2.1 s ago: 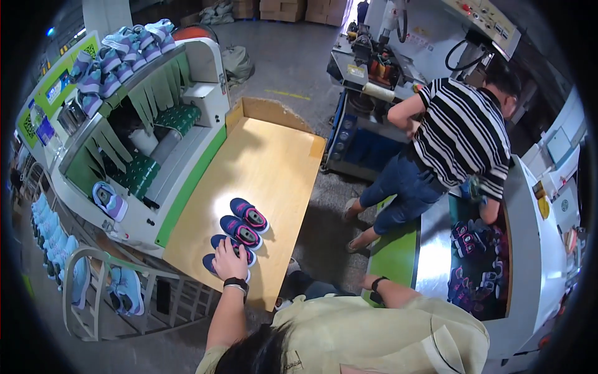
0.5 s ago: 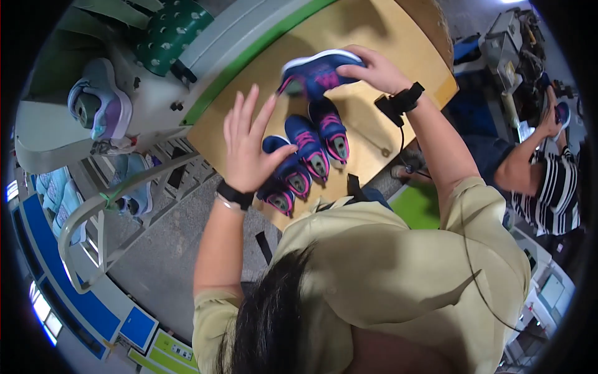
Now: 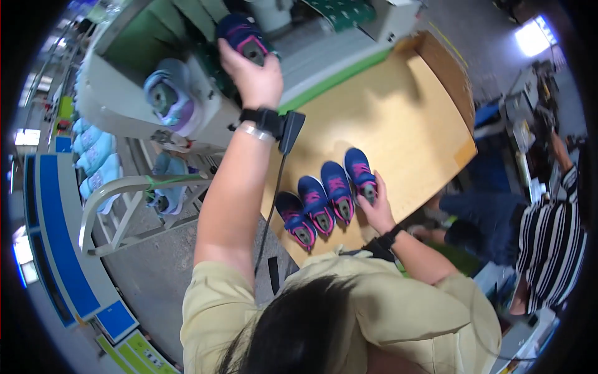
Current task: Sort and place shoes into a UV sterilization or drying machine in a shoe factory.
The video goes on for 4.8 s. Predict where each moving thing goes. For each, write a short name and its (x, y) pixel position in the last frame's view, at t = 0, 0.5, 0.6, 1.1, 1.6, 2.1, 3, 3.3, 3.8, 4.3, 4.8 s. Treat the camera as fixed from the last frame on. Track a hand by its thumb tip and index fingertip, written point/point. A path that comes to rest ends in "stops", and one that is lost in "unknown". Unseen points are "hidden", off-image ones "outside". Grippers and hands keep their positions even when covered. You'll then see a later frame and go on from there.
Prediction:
navy and pink sneaker: (245, 42) (231, 32) (231, 32) (231, 32) (231, 32) (231, 32) (231, 32) hidden hidden hidden hidden
navy and pink sneaker: (362, 176) (340, 2) outside outside outside outside hidden hidden hidden hidden hidden
navy and pink sneaker: hidden hidden hidden (429, 81) (377, 136) (359, 181) (363, 189) stops
light blue and lilac sneaker: hidden hidden hidden hidden hidden hidden hidden hidden (143, 196) (183, 228) (192, 233)
left hand: (269, 55)/(220, 40) (331, 194)/(325, 165) (335, 218)/(328, 191) (328, 211)/(319, 189) (332, 212)/(325, 192) (331, 214)/(323, 195) (276, 261)/(267, 243) (247, 226)/(229, 196) (152, 247)/(129, 167) (199, 263)/(156, 219) (203, 266)/(169, 221)
right hand: (359, 197)/(376, 170) (346, 4)/outside (334, 4)/outside (375, 230)/(379, 204) (387, 152)/(388, 114) (354, 205)/(362, 183) unknown

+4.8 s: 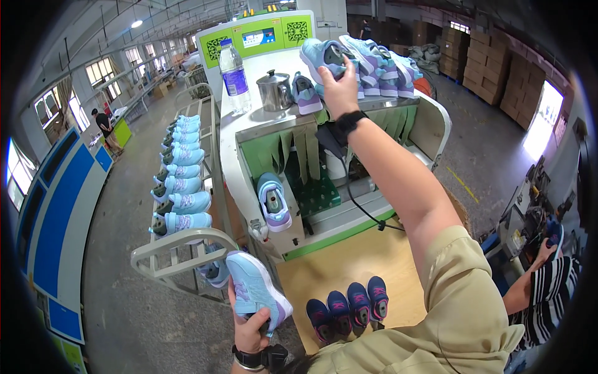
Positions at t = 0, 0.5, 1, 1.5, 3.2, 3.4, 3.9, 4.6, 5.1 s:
light blue and lilac sneaker: (257, 292) (264, 262) (269, 276) (271, 274) (320, 346) outside outside outside outside
light blue and lilac sneaker: (324, 61) (330, 193) (306, 225) (286, 242) (359, 360) outside outside outside outside
light blue and lilac sneaker: (306, 93) (306, 93) (306, 93) (306, 93) (387, 361) outside outside outside hidden
left hand: (265, 311)/(236, 279) (219, 266)/(253, 238) (219, 272)/(267, 240) (222, 279)/(243, 251) (287, 353)/outside outside outside outside outside
right hand: (319, 69)/(340, 56) (353, 220)/(362, 181) (329, 258)/(339, 218) (312, 279)/(308, 248) outside/(398, 357) outside outside outside unknown

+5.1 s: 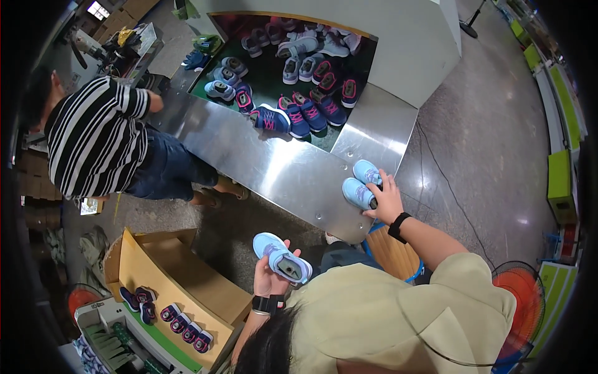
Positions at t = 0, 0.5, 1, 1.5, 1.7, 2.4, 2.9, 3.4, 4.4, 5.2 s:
light blue and lilac sneaker: (281, 258) (279, 258) (308, 221) (364, 185) (356, 182) hidden hidden hidden hidden hidden
light blue and lilac sneaker: (359, 194) (392, 117) (394, 113) (394, 113) (394, 113) hidden hidden hidden hidden hidden
light blue and lilac sneaker: (369, 175) (400, 100) (401, 99) (401, 99) (401, 99) hidden hidden hidden hidden hidden
navy and pink sneaker: (129, 298) (129, 298) (129, 298) (129, 298) (129, 298) (129, 298) (129, 298) (129, 298) (130, 303) (173, 327)
navy and pink sneaker: (145, 294) (145, 294) (145, 294) (145, 294) (145, 294) (145, 294) (145, 294) (145, 294) (145, 294) (126, 273)
navy and pink sneaker: (148, 312) (148, 312) (148, 312) (148, 312) (148, 312) (148, 312) (148, 312) (146, 313) (134, 369) (134, 369)
navy and pink sneaker: hidden hidden hidden hidden hidden (142, 310) (143, 293) (145, 289) (120, 348) (120, 348)
left hand: (266, 256)/(276, 241) (265, 255)/(272, 241) (298, 224)/(309, 217) (271, 271)/(277, 262) (252, 295)/(257, 286) (251, 356)/(252, 347) (190, 344)/(193, 339) (155, 309)/(154, 316) (153, 354)/(153, 369) (178, 325)/(179, 333)
right hand: (369, 213)/(369, 187) (401, 127)/(396, 104) (321, 246)/(315, 211) (371, 200)/(372, 177) (362, 194)/(365, 166) (211, 308)/(200, 305) (157, 291)/(146, 278) (163, 285)/(147, 275) (119, 305)/(113, 292) (130, 277)/(129, 258)

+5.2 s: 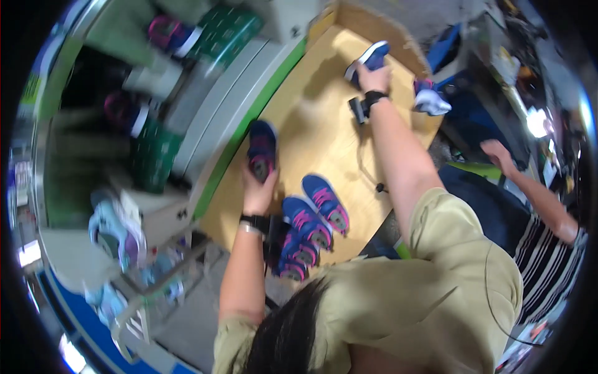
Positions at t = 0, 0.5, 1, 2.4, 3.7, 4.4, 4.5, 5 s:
navy and pink sneaker: (326, 203) (326, 203) (326, 203) (214, 68) hidden (145, 41) (145, 41) hidden
navy and pink sneaker: (368, 63) (289, 143) (287, 154) (287, 154) (287, 154) (258, 42) (209, 16) hidden
navy and pink sneaker: (430, 98) (430, 98) (386, 64) (128, 138) (106, 118) (106, 118) (106, 118) hidden
navy and pink sneaker: hidden hidden hidden (423, 102) (256, 184) (105, 137) stops
left hand: (275, 173)/(249, 156) (287, 179)/(256, 156) (264, 194)/(257, 180) (154, 134)/(124, 145) (262, 234)/(222, 216) (183, 161)/(130, 169) (217, 190)/(167, 182) (258, 280)/(241, 270)
right hand: (353, 61)/(382, 66) (294, 158)/(294, 130) (386, 72)/(393, 65) (245, 88)/(257, 29) (292, 185)/(283, 150) (270, 75)/(286, 22) (225, 50)/(227, 1) (271, 158)/(267, 125)

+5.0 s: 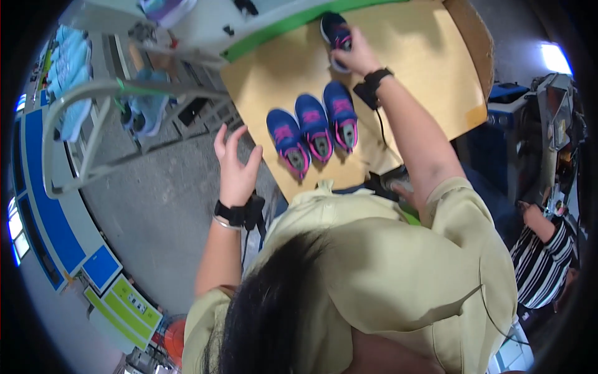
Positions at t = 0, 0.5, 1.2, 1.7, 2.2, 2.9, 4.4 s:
navy and pink sneaker: (337, 39) (375, 113) (371, 119) (371, 119) (375, 114) outside hidden
navy and pink sneaker: hidden hidden (415, 14) (437, 43) outside outside outside
left hand: (258, 148)/(245, 129) (287, 143)/(275, 119) (315, 162)/(314, 125) (311, 126)/(306, 109) (335, 0)/outside (296, 50)/(266, 17) (271, 132)/(259, 117)
right hand: (337, 49)/(349, 24) (367, 131)/(386, 105) (416, 48)/(433, 36) (425, 45)/(440, 43) (365, 134)/(386, 105) outside (385, 34)/outside

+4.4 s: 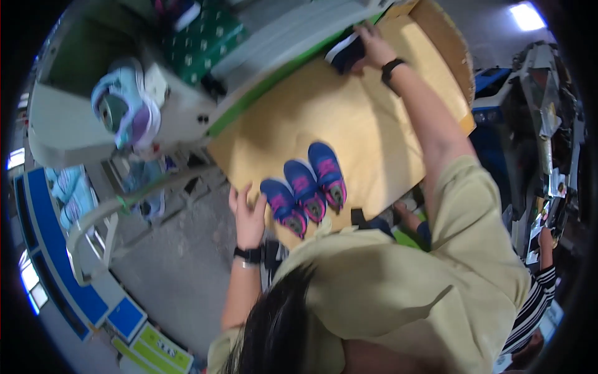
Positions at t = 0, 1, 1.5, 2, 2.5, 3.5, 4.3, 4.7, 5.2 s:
navy and pink sneaker: (328, 176) (325, 175) outside outside outside hidden hidden hidden hidden
navy and pink sneaker: (306, 191) (306, 191) (306, 191) (306, 191) (306, 191) (306, 191) outside outside outside
navy and pink sneaker: (347, 50) (265, 131) (167, 24) (167, 13) (167, 13) hidden hidden hidden hidden
navy and pink sneaker: hidden hidden hidden hidden (427, 52) (276, 160) (178, 6) stops
left hand: (264, 198)/(250, 184) (296, 137)/(262, 104) (211, 30)/(159, 41) (271, 213)/(243, 202) (285, 194)/(277, 182) (287, 176)/(264, 130) (276, 166)/(265, 144) (274, 218)/(268, 203) (282, 214)/(272, 197)
right hand: (357, 66)/(356, 26) (338, 173)/(335, 147) (358, 27)/outside (338, 80)/(335, 58) (358, 196)/(360, 172) (310, 165)/(301, 136) outside (291, 110)/(287, 85) (379, 55)/(381, 35)

